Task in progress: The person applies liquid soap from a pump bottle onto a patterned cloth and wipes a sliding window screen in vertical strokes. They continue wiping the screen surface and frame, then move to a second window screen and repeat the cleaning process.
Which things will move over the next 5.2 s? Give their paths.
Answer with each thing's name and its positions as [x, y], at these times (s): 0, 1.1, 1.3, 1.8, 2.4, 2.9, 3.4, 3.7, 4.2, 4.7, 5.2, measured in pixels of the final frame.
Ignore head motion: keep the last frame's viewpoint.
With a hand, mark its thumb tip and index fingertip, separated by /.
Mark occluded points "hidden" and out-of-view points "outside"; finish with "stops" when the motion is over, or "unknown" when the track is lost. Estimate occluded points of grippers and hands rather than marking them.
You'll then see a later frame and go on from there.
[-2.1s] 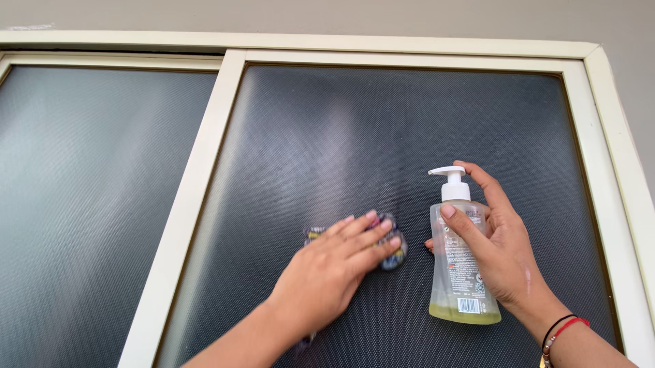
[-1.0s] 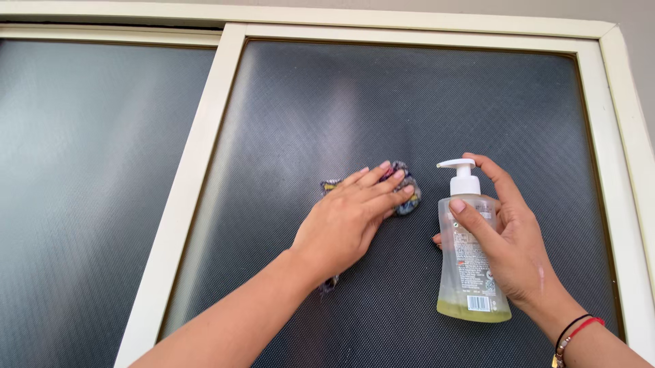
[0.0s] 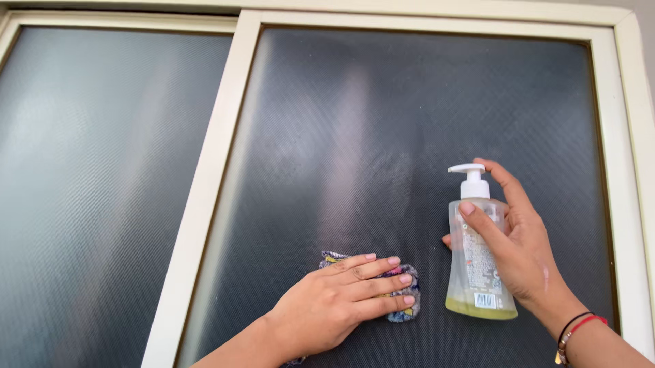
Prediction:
clear soap pump bottle: [479, 245] [478, 266] [481, 271] [416, 296] [325, 285] [336, 285] [375, 293] [394, 295] [402, 295] [415, 291] [436, 287]
multicolored patterned cloth: [370, 289] [336, 248] [328, 286] [262, 267] [229, 249] [233, 249] [232, 249] [230, 249] [229, 248] [239, 247] [278, 227]
left hand: [377, 306]/[409, 295] [342, 262]/[373, 241] [332, 305]/[365, 291] [269, 281]/[297, 255] [239, 261]/[251, 221] [245, 263]/[257, 225] [240, 264]/[257, 228] [238, 263]/[252, 224] [246, 255]/[244, 220] [259, 250]/[249, 216] [298, 230]/[290, 195]
right hand: [461, 206]/[476, 162] [455, 224]/[480, 182] [456, 231]/[480, 191] [373, 258]/[393, 202] [298, 258]/[303, 196] [311, 258]/[316, 199] [347, 261]/[358, 204] [367, 260]/[379, 204] [371, 260]/[384, 206] [377, 254]/[395, 204] [405, 246]/[426, 204]

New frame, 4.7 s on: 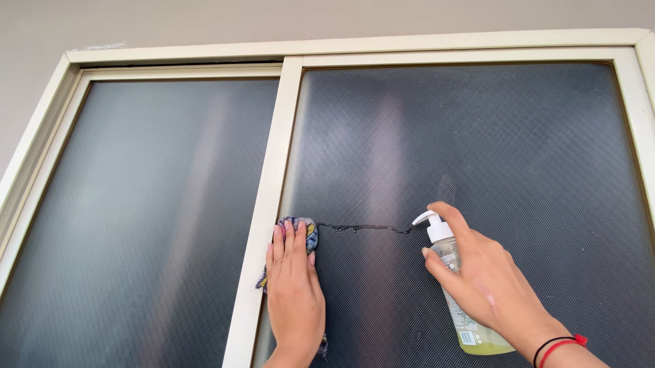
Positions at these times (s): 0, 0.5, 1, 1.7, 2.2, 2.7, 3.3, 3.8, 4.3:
clear soap pump bottle: [463, 285] [482, 281] [504, 284] [471, 288] [462, 297] [461, 291] [456, 317] [460, 322] [457, 333]
multicolored patterned cloth: [291, 252] [325, 232] [379, 240] [360, 353] [355, 244] [368, 179] [366, 306] outside [339, 321]
left hand: [308, 254]/[297, 223] [345, 233]/[334, 201] [398, 253]/[407, 220] outside/[396, 349] [366, 253]/[386, 224] [381, 187]/[397, 162] [372, 321]/[400, 298] outside [343, 330]/[372, 313]
right hand: [422, 252]/[434, 203] [448, 243]/[464, 202] [469, 244]/[493, 202] [445, 247]/[464, 209] [444, 256]/[459, 212] [442, 248]/[460, 206] [434, 278]/[451, 232] [440, 280]/[457, 236] [439, 293]/[454, 246]

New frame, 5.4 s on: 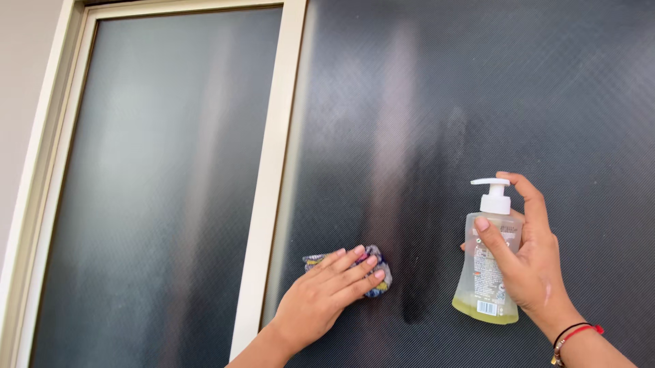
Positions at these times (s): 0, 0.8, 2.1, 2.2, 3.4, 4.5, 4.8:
clear soap pump bottle: [490, 256] [510, 271] [514, 286] [521, 289] [528, 275] [539, 288] [538, 293]
multicolored patterned cloth: [350, 276] [342, 221] [381, 229] [380, 247] [414, 202] [445, 251] [440, 291]
left hand: [354, 288]/[380, 271] [350, 229]/[368, 203] [391, 243]/[414, 221] [388, 260]/[412, 240] [414, 212]/[445, 191] [451, 264]/[481, 238] [449, 310]/[474, 284]
right hand: [478, 220]/[505, 179] [497, 232]/[520, 189] [493, 251]/[504, 203] [499, 254]/[512, 208] [507, 235]/[527, 195] [515, 253]/[529, 204] [517, 258]/[533, 205]

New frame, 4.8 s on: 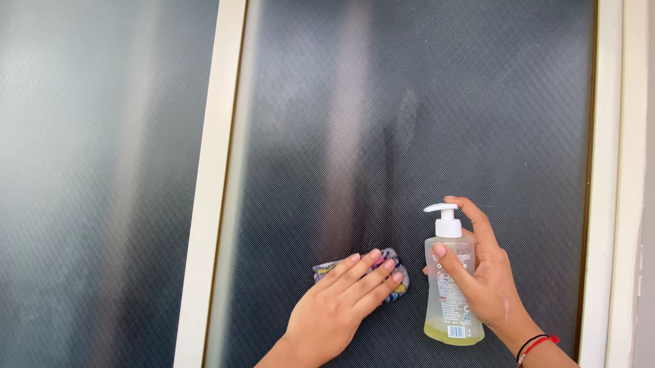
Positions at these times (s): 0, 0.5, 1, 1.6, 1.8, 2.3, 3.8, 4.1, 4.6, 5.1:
clear soap pump bottle: [452, 278] [455, 277] [477, 261] [478, 254] [482, 258] [479, 250] [303, 181] [302, 171] [287, 163] [282, 166]
multicolored patterned cloth: [365, 280] [367, 267] [414, 136] [423, 79] [427, 127] [427, 209] [399, 212] [398, 183] [404, 93] [413, 43]
left hand: [373, 298]/[396, 272] [376, 283]/[401, 256] [414, 148]/[449, 117] [436, 92]/[457, 56] [445, 146]/[459, 106] [484, 278]/[460, 196] [328, 208]/[299, 197] [326, 199]/[296, 184] [316, 190]/[285, 167] [311, 194]/[286, 175]
right hand: [435, 245]/[452, 195] [439, 242]/[453, 194] [467, 230]/[486, 189] [468, 223]/[486, 181] [473, 223]/[491, 178] [495, 218]/[523, 183] [376, 228]/[394, 186] [377, 200]/[390, 157] [384, 113]/[393, 65] [396, 60]/[392, 18]

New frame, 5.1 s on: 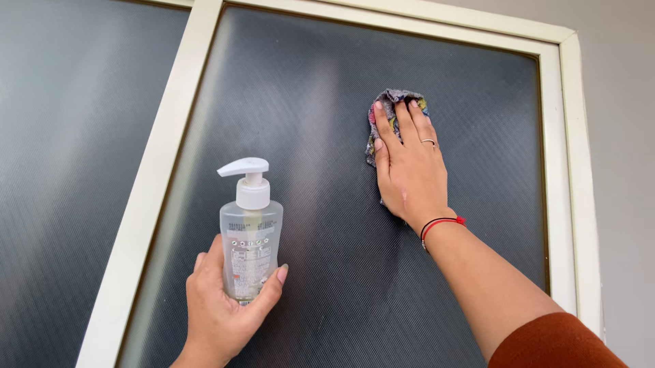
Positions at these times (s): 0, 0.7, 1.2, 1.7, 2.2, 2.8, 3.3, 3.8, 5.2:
clear soap pump bottle: [252, 238] [281, 272] [283, 298] [285, 301] [281, 305] [283, 309] [288, 313] [289, 326] [268, 305]
multicolored patterned cloth: [398, 130] [399, 220] [392, 308] [403, 337] [416, 266] [478, 172] [461, 235] [446, 317] [503, 202]
left hand: [283, 274]/[254, 247] [310, 307]/[284, 281] [312, 339]/[286, 312] [311, 348]/[287, 314] [313, 347]/[288, 316] [319, 360]/[291, 323] [321, 361]/[294, 324] outside/[294, 331] [303, 355]/[278, 320]
right hand: [381, 142]/[380, 104] [380, 240]/[375, 195] [374, 336]/[369, 284] [384, 361]/[381, 307] [398, 286]/[397, 238] [462, 185]/[459, 144] [442, 254]/[437, 211] [429, 344]/[417, 294] [482, 215]/[481, 173]

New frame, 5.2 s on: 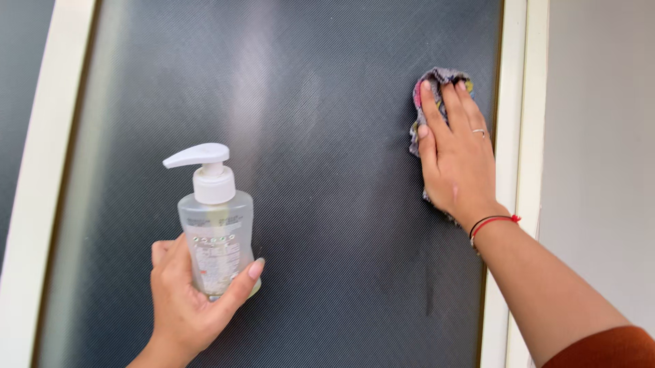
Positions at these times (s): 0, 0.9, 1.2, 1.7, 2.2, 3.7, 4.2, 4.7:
clear soap pump bottle: [218, 229] [224, 247] [228, 249] [223, 254] [219, 251] [232, 263] [130, 288] [42, 291]
multicolored patterned cloth: [444, 112] [450, 138] [448, 174] [442, 242] [438, 290] [424, 219] [407, 254] [382, 250]
left hand: [258, 269]/[230, 242] [261, 281]/[234, 258] [264, 287]/[235, 259] [258, 289]/[228, 260] [255, 285]/[225, 257] [257, 299]/[230, 267] [168, 318]/[134, 293] [88, 319]/[65, 306]
right hand: [425, 128]/[425, 84] [428, 154]/[427, 112] [424, 191]/[427, 145] [420, 261]/[424, 215] [417, 309]/[421, 264] [398, 237]/[408, 193] [382, 272]/[393, 230] [361, 268]/[368, 226]

